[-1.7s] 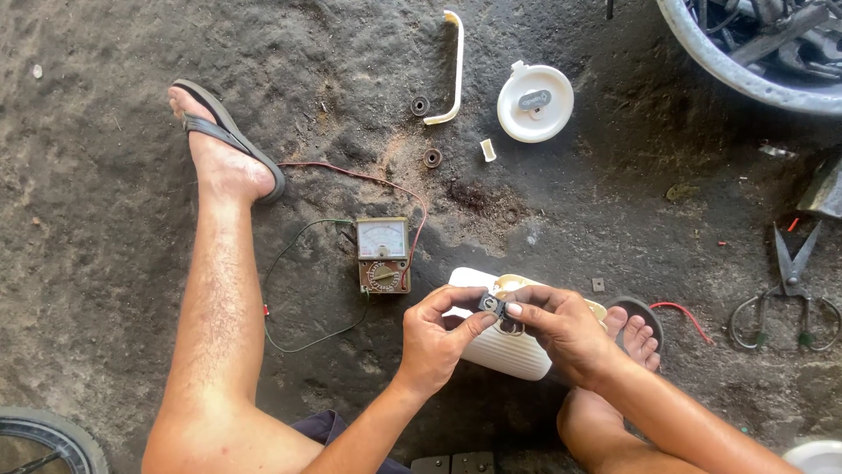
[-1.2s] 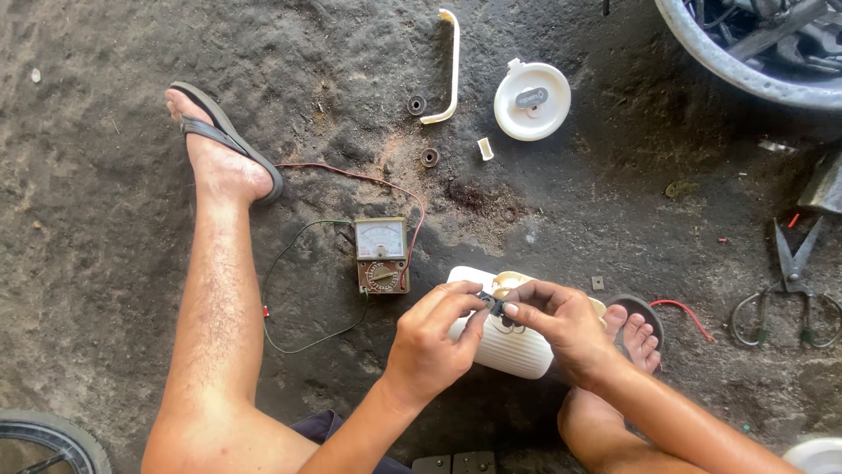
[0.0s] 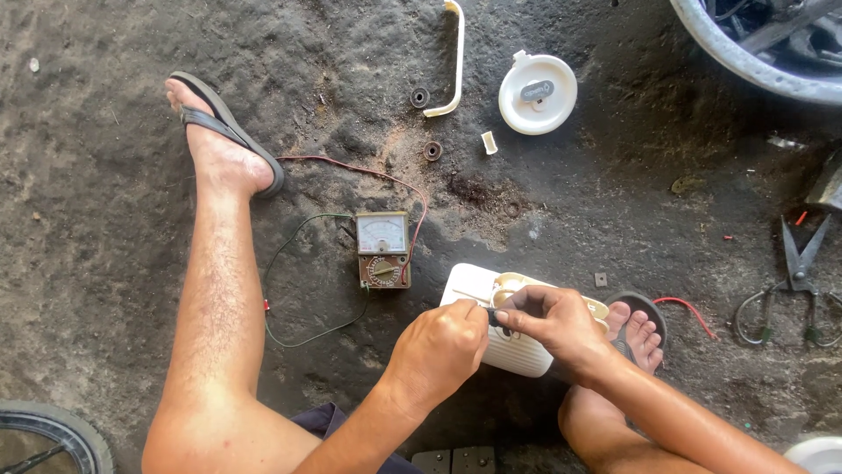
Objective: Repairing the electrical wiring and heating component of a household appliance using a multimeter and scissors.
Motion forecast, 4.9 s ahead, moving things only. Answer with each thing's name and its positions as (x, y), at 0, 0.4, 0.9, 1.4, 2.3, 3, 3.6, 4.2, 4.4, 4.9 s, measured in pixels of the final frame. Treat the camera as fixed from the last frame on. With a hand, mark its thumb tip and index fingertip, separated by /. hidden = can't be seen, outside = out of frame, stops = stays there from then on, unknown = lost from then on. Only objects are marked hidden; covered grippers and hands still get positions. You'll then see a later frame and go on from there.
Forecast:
left hand: (483, 331)/(471, 334) (480, 319)/(472, 319) (487, 324)/(476, 328) (477, 307)/(476, 306) (478, 316)/(476, 312) (475, 318)/(468, 316) (476, 319)/(473, 315) (471, 323)/(474, 304) (472, 328)/(476, 309) (477, 334)/(479, 309)
right hand: (502, 318)/(501, 314) (507, 314)/(503, 308) (502, 315)/(501, 309) (514, 306)/(506, 300) (510, 314)/(505, 311) (507, 316)/(502, 317) (508, 317)/(503, 318) (510, 335)/(508, 310) stops

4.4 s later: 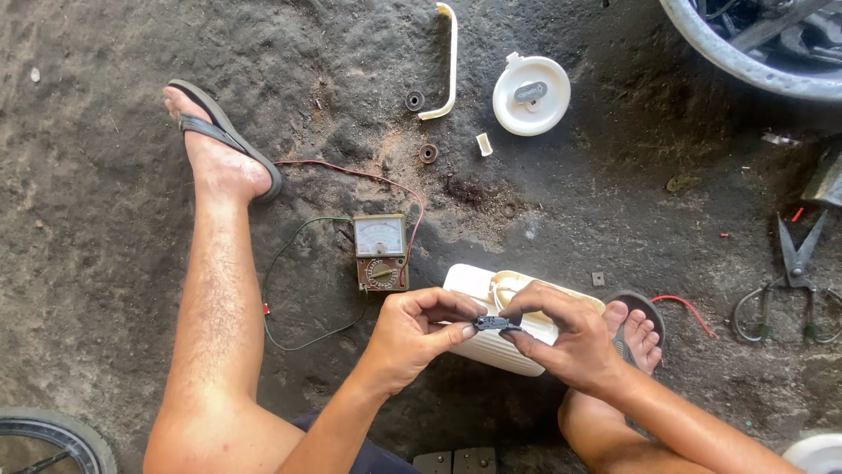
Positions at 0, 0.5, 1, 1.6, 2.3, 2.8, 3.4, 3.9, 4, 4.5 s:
left hand: (470, 331)/(475, 312) (475, 336)/(477, 311) (477, 337)/(474, 285) (481, 341)/(481, 286) (478, 326)/(481, 302) (478, 324)/(482, 302) (477, 330)/(483, 302) (479, 331)/(488, 302) stops
right hand: (511, 337)/(512, 313) (514, 340)/(511, 314) (514, 335)/(510, 314) (513, 338)/(508, 314) (512, 317)/(498, 320) (512, 317)/(498, 320) (511, 319)/(502, 324) (509, 318)/(499, 322) (509, 320)/(497, 321) (512, 342)/(503, 320)

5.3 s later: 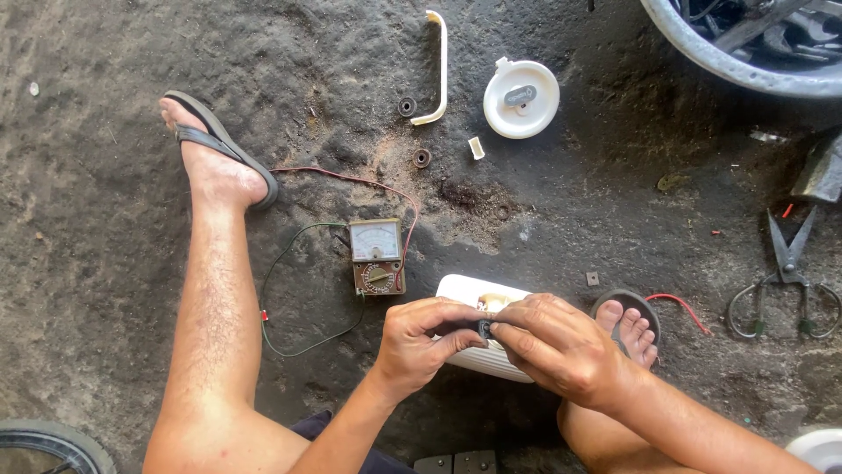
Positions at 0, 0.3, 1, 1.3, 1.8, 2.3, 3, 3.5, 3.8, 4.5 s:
left hand: (482, 340)/(481, 313) (481, 345)/(483, 316) (478, 342)/(480, 315) (478, 342)/(482, 315) (482, 340)/(479, 314) (483, 338)/(480, 312) (470, 323)/(473, 298) (466, 319)/(466, 287) (466, 320)/(454, 266) (467, 326)/(457, 286)
right hand: (505, 348)/(498, 325) (513, 345)/(501, 327) (506, 346)/(500, 323) (513, 355)/(500, 328) (503, 350)/(499, 325) (502, 347)/(497, 325) (516, 326)/(506, 307) (513, 327)/(505, 309) (512, 336)/(503, 314) (516, 343)/(508, 309)

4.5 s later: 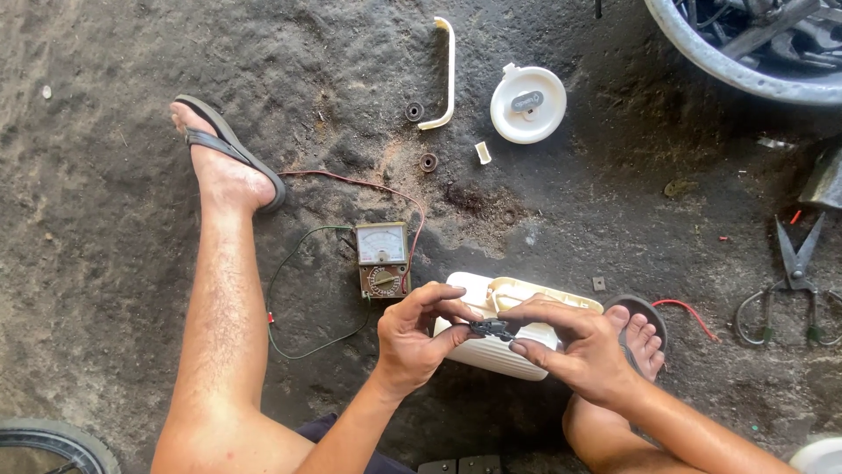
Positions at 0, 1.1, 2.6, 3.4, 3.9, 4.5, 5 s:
small black thermostat switch: (493, 329) (495, 337) (501, 346) (498, 336) (505, 326) (509, 326) (513, 333)
left hand: (471, 332)/(462, 292) (475, 339)/(472, 302) (495, 366)/(499, 337) (496, 358)/(496, 312) (501, 345)/(497, 331) (509, 342)/(489, 342) (510, 348)/(493, 345)

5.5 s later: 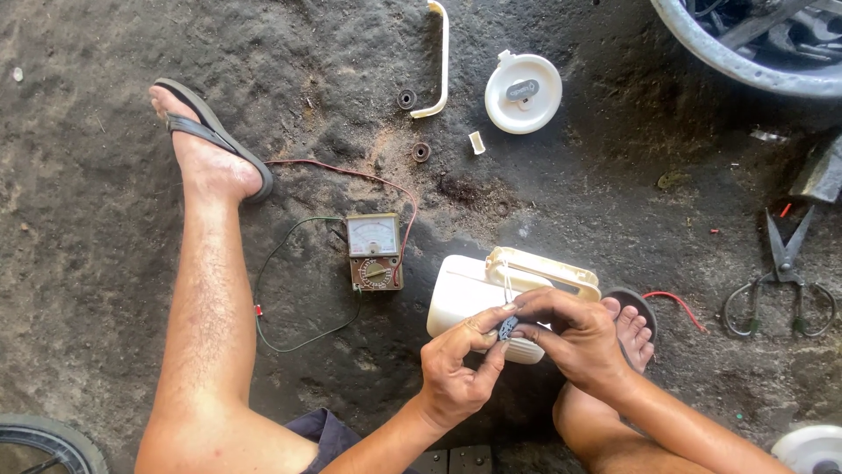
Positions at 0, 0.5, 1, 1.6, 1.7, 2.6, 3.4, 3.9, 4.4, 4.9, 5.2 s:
small black thermostat switch: (508, 328) (509, 331) (508, 328) (508, 332) (507, 331) (503, 320) (498, 319) (498, 318) (496, 317) (489, 309) (490, 313)
left hand: (504, 341)/(488, 341) (505, 344)/(488, 344) (505, 347)/(488, 338) (503, 347)/(485, 346) (502, 346)/(487, 341) (501, 343)/(496, 303) (503, 346)/(487, 301) (495, 339)/(490, 307) (494, 338)/(490, 306) (469, 317)/(481, 297) (472, 313)/(485, 299)
right hand: (520, 332)/(520, 313) (521, 336)/(520, 316) (521, 333)/(522, 312) (521, 339)/(524, 320) (519, 338)/(522, 317) (516, 338)/(509, 303) (514, 339)/(499, 299) (512, 337)/(507, 300) stops

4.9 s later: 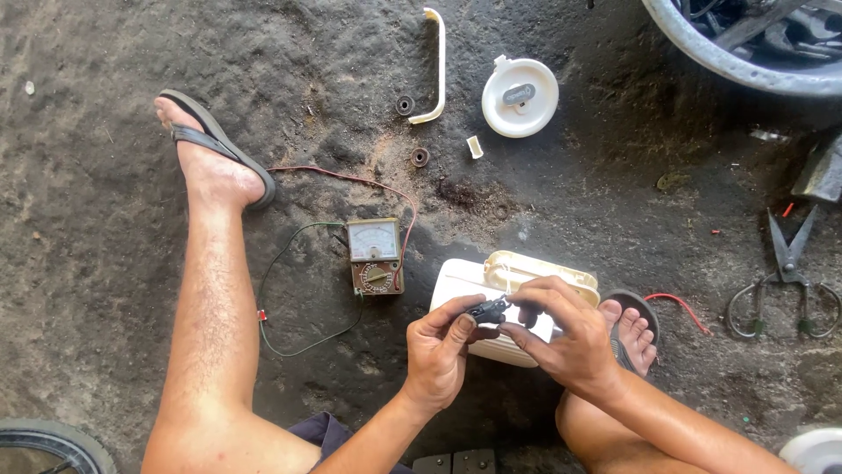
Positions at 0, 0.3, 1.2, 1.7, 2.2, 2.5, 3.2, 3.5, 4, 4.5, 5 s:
small black thermostat switch: (488, 312) (489, 316) (494, 311) (498, 308) (500, 314) (503, 316) (502, 321) (501, 334) (503, 330) (496, 324) (506, 331)
left hand: (469, 320)/(481, 300) (471, 316)/(485, 302) (488, 320)/(486, 285) (494, 321)/(493, 291) (494, 318)/(492, 292) (500, 326)/(497, 288) (502, 338)/(491, 298) (493, 331)/(484, 311) (502, 349)/(489, 309) (490, 336)/(488, 298) (503, 341)/(502, 307)
right hand: (505, 328)/(512, 297) (505, 330)/(506, 298) (510, 327)/(518, 316) (506, 339)/(505, 278) (501, 343)/(502, 283) (507, 343)/(509, 288) (511, 350)/(505, 297) (514, 358)/(504, 307) (514, 358)/(506, 306) (508, 358)/(504, 287) (518, 323)/(509, 311)

